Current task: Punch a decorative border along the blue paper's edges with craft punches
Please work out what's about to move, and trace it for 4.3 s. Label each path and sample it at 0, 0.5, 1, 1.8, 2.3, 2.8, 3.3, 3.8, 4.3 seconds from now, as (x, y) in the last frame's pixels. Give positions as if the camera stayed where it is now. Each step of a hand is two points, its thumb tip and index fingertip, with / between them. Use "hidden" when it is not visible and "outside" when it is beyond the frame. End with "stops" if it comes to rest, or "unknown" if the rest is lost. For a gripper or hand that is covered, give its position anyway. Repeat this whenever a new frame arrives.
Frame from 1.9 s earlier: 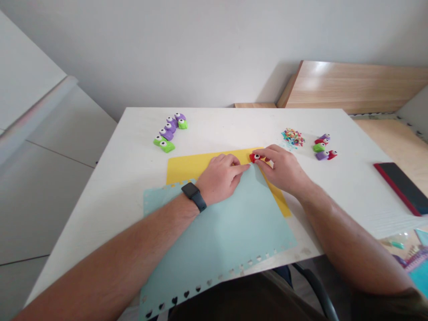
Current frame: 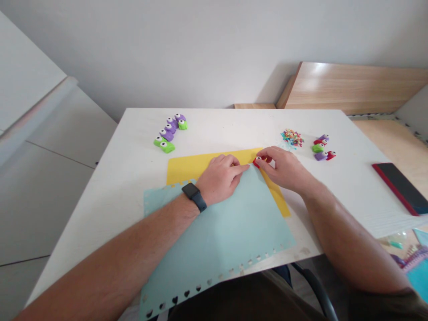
left hand: (241, 173)/(250, 169) (241, 173)/(250, 169) (241, 173)/(251, 169) (240, 173)/(248, 165) (240, 173)/(249, 165) (239, 174)/(255, 159) (238, 175)/(258, 160) stops

